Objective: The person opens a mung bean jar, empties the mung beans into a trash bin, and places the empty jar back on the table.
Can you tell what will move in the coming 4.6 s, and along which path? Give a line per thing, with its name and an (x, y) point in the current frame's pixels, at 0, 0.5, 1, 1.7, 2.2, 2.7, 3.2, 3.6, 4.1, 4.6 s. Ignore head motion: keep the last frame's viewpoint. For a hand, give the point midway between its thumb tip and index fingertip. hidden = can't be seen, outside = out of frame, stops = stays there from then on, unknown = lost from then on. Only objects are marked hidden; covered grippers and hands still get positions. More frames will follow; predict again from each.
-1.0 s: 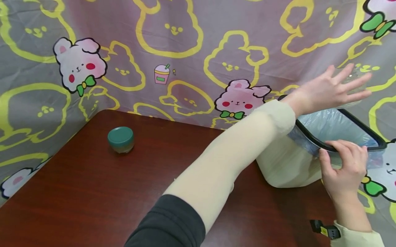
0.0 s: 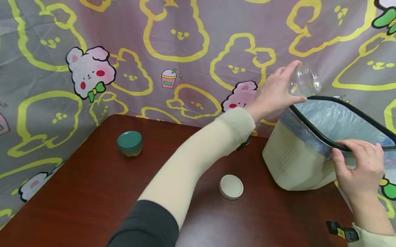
empty clear jar: (304, 81) (250, 97) (224, 125) (203, 136) (202, 143) stops
left hand: (305, 81) (251, 95) (225, 123) (203, 136) (202, 143) (202, 145) (201, 143) (196, 140) (180, 143) (146, 141)
right hand: (341, 146) (340, 144) (341, 144) (342, 145) (342, 143) (342, 143) (338, 139) (324, 135) (278, 155) (243, 167)

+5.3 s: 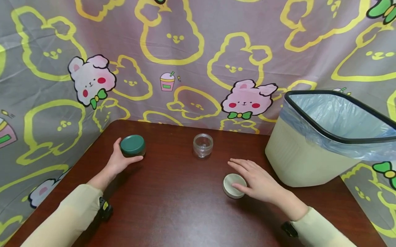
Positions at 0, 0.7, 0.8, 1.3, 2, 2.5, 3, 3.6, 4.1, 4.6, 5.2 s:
clear jar of mung beans: (134, 151) (133, 150) (133, 150) (137, 153) (160, 161) (173, 161) (182, 164) (187, 163) (191, 171) (205, 192) (194, 169)
dark green jar lid: (132, 143) (132, 143) (132, 143) (136, 146) (166, 154) (182, 156) (191, 159) (197, 159) (202, 167) stops
left hand: (129, 146) (132, 148) (132, 149) (136, 151) (163, 160) (177, 162) (186, 165) (193, 164) (198, 175) (209, 195) (202, 171)
right hand: (230, 175) (217, 178) (215, 178) (212, 173) (203, 159) (195, 158) (193, 159) (196, 159) (196, 168) unknown

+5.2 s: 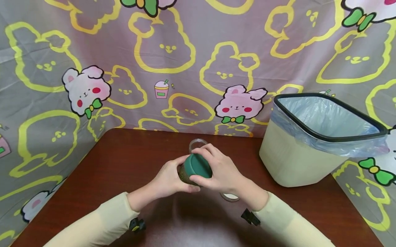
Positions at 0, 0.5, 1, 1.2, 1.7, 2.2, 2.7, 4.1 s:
clear jar of mung beans: (190, 173) (192, 173) (192, 180) (193, 185) (192, 175) (192, 175) (189, 167) (190, 168)
dark green jar lid: (199, 167) (200, 166) (199, 174) (201, 180) (198, 170) (198, 170) (194, 160) (195, 160)
left hand: (198, 174) (200, 175) (201, 186) (201, 189) (199, 179) (199, 178) (196, 170) (197, 169)
right hand: (191, 166) (194, 165) (191, 175) (192, 179) (195, 170) (198, 169) (200, 162) (202, 163)

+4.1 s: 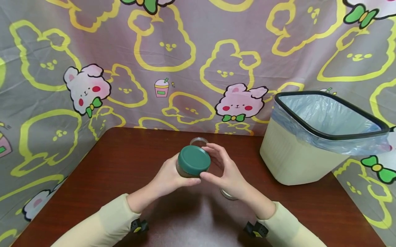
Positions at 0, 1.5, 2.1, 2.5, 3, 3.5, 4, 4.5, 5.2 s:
clear jar of mung beans: (191, 166) (196, 166) (195, 170) (195, 178) (197, 168) (196, 169) (198, 178) (196, 169) (198, 172)
dark green jar lid: (195, 158) (201, 159) (200, 163) (200, 170) (202, 161) (201, 161) (203, 171) (201, 161) (203, 165)
left hand: (198, 167) (200, 166) (202, 172) (200, 182) (203, 171) (202, 171) (205, 181) (204, 171) (204, 175)

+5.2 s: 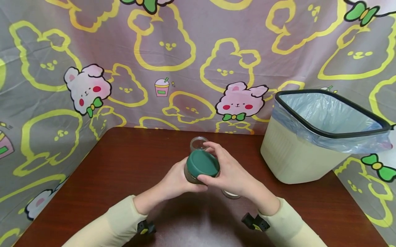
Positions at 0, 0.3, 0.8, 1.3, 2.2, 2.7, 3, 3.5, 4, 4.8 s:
clear jar of mung beans: (198, 172) (198, 177) (199, 178) (195, 176) (176, 168) (176, 169) (176, 169) (182, 166) (187, 164) (203, 160)
dark green jar lid: (204, 164) (203, 170) (206, 171) (212, 162) (205, 192) (203, 200) stops
left hand: (205, 174) (205, 180) (205, 183) (202, 180) (181, 170) stops
right hand: (200, 162) (201, 168) (204, 172) (209, 162) (201, 192) (200, 201) (200, 202) (200, 203) (209, 170) (208, 160)

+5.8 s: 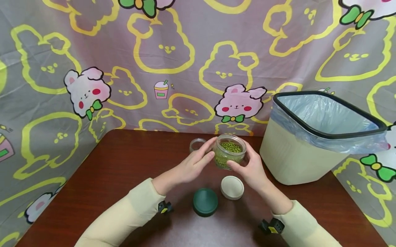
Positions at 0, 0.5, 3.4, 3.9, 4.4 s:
clear jar of mung beans: (229, 152) (270, 130) (367, 99) hidden hidden
left hand: (216, 145) (229, 121) (311, 128) stops
right hand: (230, 150) (273, 128) (365, 92) unknown

